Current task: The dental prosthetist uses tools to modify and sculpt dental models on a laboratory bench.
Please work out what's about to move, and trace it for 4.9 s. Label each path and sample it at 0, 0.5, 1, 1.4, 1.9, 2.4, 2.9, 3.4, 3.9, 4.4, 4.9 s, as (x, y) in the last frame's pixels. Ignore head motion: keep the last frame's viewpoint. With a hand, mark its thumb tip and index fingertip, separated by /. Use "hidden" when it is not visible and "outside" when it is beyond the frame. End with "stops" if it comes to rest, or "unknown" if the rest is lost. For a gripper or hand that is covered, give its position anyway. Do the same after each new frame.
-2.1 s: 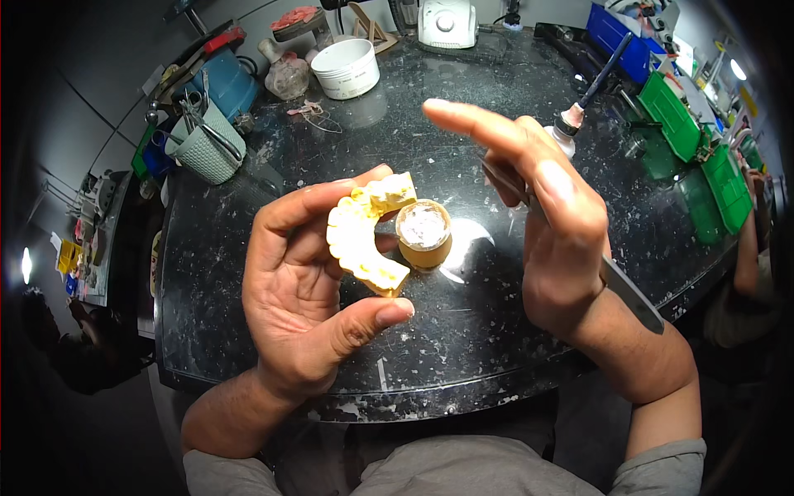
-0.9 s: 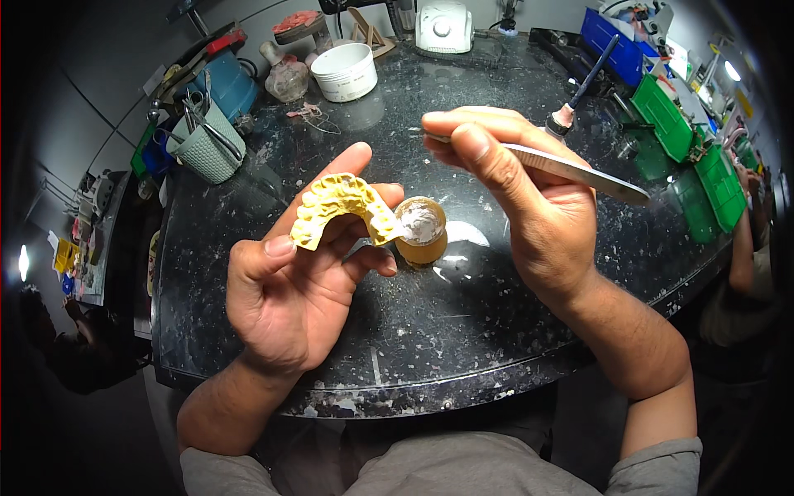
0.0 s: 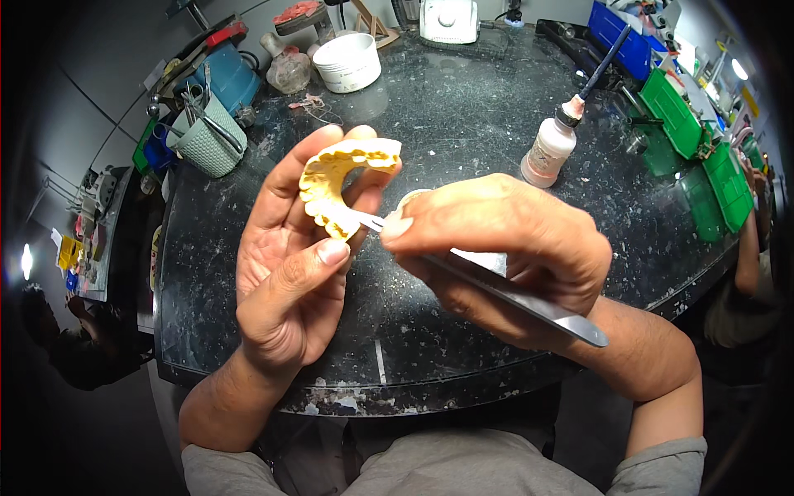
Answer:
yellow dental arch model: (325, 177) (304, 187) (359, 201) (374, 205) (321, 165) (324, 168) (318, 175) (326, 175) (337, 174) (355, 176) (359, 180)
metal scalpel: (490, 281) (474, 299) (469, 307) (473, 292) (496, 262) (498, 288) (491, 282) stops
left hand: (338, 246)/(330, 131) (329, 243)/(301, 133) (370, 248)/(374, 153) (360, 242)/(387, 186) (342, 211)/(348, 161) (344, 223)/(351, 165) (342, 227)/(347, 171) (340, 219)/(349, 165) (334, 230)/(349, 160) (329, 229)/(347, 151) (329, 235)/(353, 152)
right hand: (410, 273)/(406, 237) (412, 274)/(395, 246) (412, 290)/(388, 264) (413, 279)/(390, 251) (443, 241)/(422, 213) (426, 250)/(424, 235) (427, 252)/(432, 241) (425, 257)/(421, 250) (434, 254)/(422, 248) (427, 252)/(416, 248) (429, 260)/(419, 250)

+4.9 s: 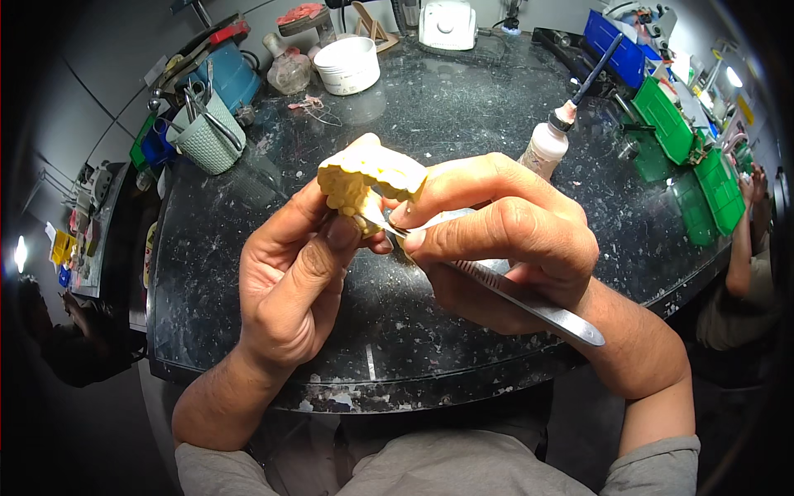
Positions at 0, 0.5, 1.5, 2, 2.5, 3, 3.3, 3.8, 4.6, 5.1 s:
yellow dental arch model: (360, 176) (367, 180) (378, 186) (354, 182) (327, 180) (316, 197) (315, 200) (320, 195) (342, 181) (338, 136)
metal scalpel: (488, 278) (492, 275) (500, 268) (499, 277) (496, 274) (494, 281) (496, 282) (503, 272) (502, 278) (587, 202)
left hand: (331, 228)/(354, 149) (333, 238)/(355, 153) (340, 237)/(367, 163) (335, 226)/(353, 167) (346, 229)/(344, 167) (355, 241)/(333, 177) (354, 244)/(330, 176) (354, 241)/(333, 177) (350, 233)/(354, 177) (306, 183)/(324, 143)
right hand: (426, 254)/(418, 242) (428, 258)/(420, 247) (447, 257)/(438, 245) (433, 252)/(430, 244) (431, 245)/(431, 235) (432, 241)/(437, 245) (436, 244)/(438, 245) (439, 243)/(439, 239) (434, 248)/(437, 243) (532, 118)/(479, 64)

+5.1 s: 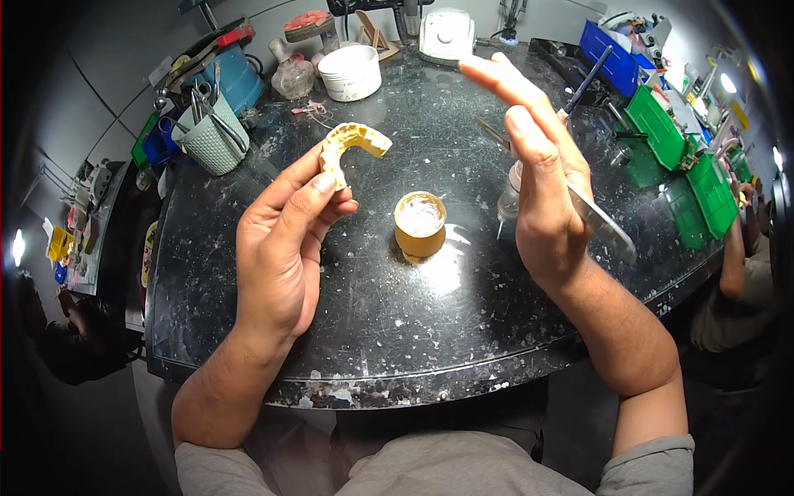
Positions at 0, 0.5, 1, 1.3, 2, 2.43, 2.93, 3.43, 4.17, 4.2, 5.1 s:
yellow dental arch model: (344, 140) (369, 150) (393, 163) (348, 168) (374, 191) stops
pale blue dental arch model: hidden hidden hidden (557, 220) (381, 185) (367, 190) (348, 169) (347, 163) (364, 164) stops
metal scalpel: (577, 201) (522, 141) (530, 157) (495, 159) (409, 167) (549, 134) (517, 135) (491, 147) (482, 163) stops
left hand: (314, 183)/(331, 146) (321, 195)/(342, 147) (359, 218)/(355, 145) (324, 180)/(326, 161) (379, 231)/(378, 172) (367, 222)/(367, 164) (326, 173)/(341, 144) (303, 177)/(342, 155) (330, 182)/(345, 143) (330, 182)/(345, 142) (339, 189)/(351, 150)
right hand: (526, 125)/(478, 76) (418, 200)/(422, 148) (429, 193)/(432, 159) (626, 60)/(602, 62) (406, 190)/(408, 164) (570, 86)/(493, 112) (474, 140)/(448, 133) (447, 166)/(432, 171) (432, 189)/(426, 190) (432, 190)/(425, 191) (439, 178)/(426, 185)

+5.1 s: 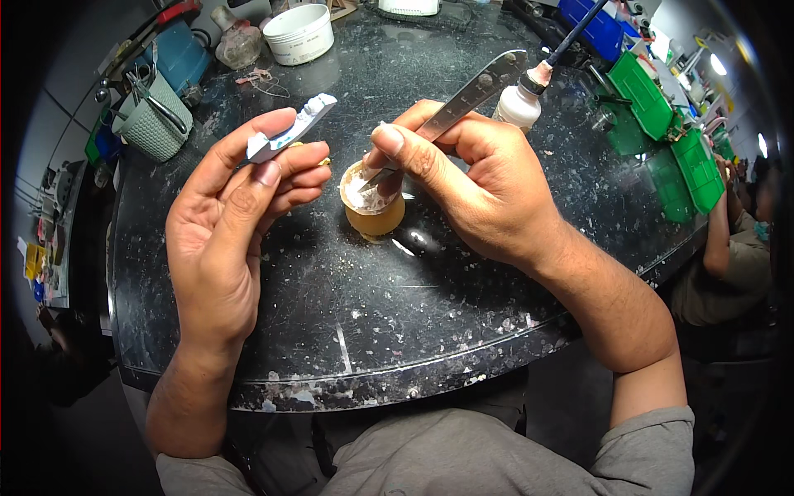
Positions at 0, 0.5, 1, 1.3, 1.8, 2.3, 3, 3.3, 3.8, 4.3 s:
pale blue dental arch model: (290, 130) (282, 156) (313, 166) (316, 165) (316, 172) (319, 178) (317, 174) (315, 175) (321, 181) (323, 181)
metal scalpel: (447, 115) (465, 192) (426, 257) (433, 269) (437, 177) (438, 195) (431, 272) (433, 274) (439, 272) (442, 274)
left hand: (267, 166)/(286, 117) (285, 206)/(289, 158) (308, 231)/(298, 187) (311, 227)/(304, 181) (294, 234)/(299, 181) (300, 241)/(315, 196) (329, 242)/(330, 204) (326, 241)/(332, 208) (320, 241)/(330, 205) (325, 240)/(328, 200)
right hand: (390, 142)/(376, 151) (412, 217)/(395, 140) (382, 294)/(402, 259) (392, 278)/(402, 262) (423, 239)/(485, 134) (395, 244)/(372, 154) (378, 273)/(364, 247) (381, 270)/(373, 245) (382, 267)/(385, 236) (394, 258)/(383, 243)

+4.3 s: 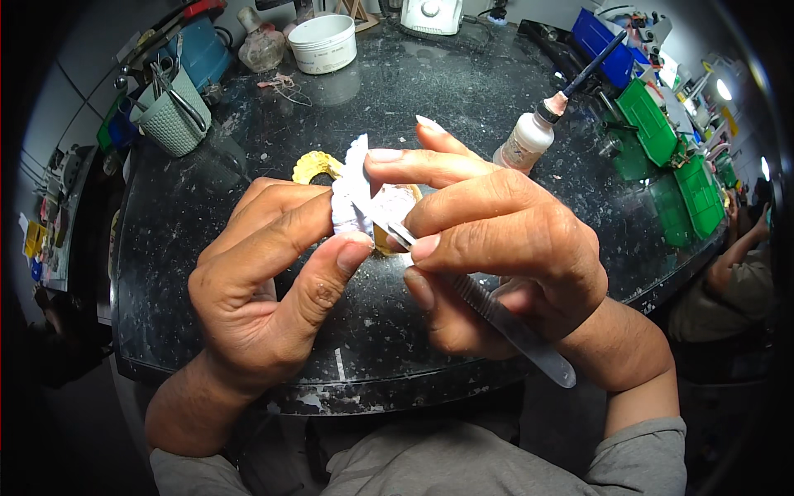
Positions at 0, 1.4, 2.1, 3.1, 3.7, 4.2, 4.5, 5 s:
left hand: (352, 249)/(355, 210) (361, 251)/(356, 205) (350, 243)/(353, 204) (344, 246)/(347, 206) (327, 243)/(340, 207) (331, 247)/(342, 208) (338, 245)/(346, 206) (342, 239)/(349, 204)
right hand: (416, 269)/(416, 254) (410, 264)/(417, 258) (409, 260)/(412, 254) (415, 262)/(419, 256) (420, 268)/(428, 257) (420, 266)/(430, 243) (422, 264)/(430, 243) (422, 255)/(428, 235)

